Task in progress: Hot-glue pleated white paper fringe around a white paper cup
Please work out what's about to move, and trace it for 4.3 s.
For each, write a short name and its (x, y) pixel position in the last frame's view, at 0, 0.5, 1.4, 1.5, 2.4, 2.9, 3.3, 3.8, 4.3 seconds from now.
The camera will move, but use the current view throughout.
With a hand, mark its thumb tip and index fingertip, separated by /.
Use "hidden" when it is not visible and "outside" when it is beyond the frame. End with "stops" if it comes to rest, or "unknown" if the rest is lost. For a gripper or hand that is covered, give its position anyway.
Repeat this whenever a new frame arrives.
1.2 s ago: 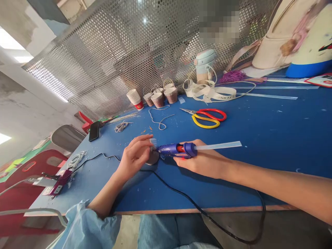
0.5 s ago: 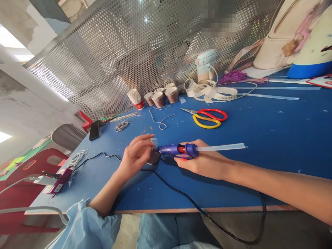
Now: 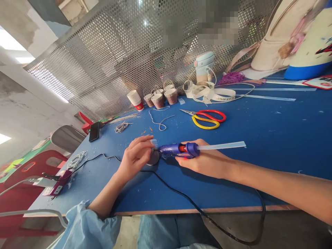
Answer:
purple hot glue gun: (182, 149) (196, 134) (187, 129) (186, 130) (183, 133) stops
paper cup with white fringe: (153, 154) (149, 151) (148, 152) (148, 152) (148, 150) (146, 152) (147, 151) (148, 151) (145, 153)
left hand: (149, 149)/(155, 147) (143, 147)/(148, 146) (149, 152)/(148, 136) (150, 153)/(148, 137) (151, 166)/(151, 148) (133, 149)/(137, 144) (140, 158)/(145, 157) (129, 146)/(130, 139) (151, 154)/(147, 136)
right hand: (179, 158)/(189, 161) (183, 144)/(196, 150) (184, 136)/(185, 134) (185, 137)/(187, 134) (138, 155)/(144, 137) (143, 157)/(146, 138) (140, 158)/(145, 136) (144, 156)/(142, 140) (142, 167)/(143, 138)

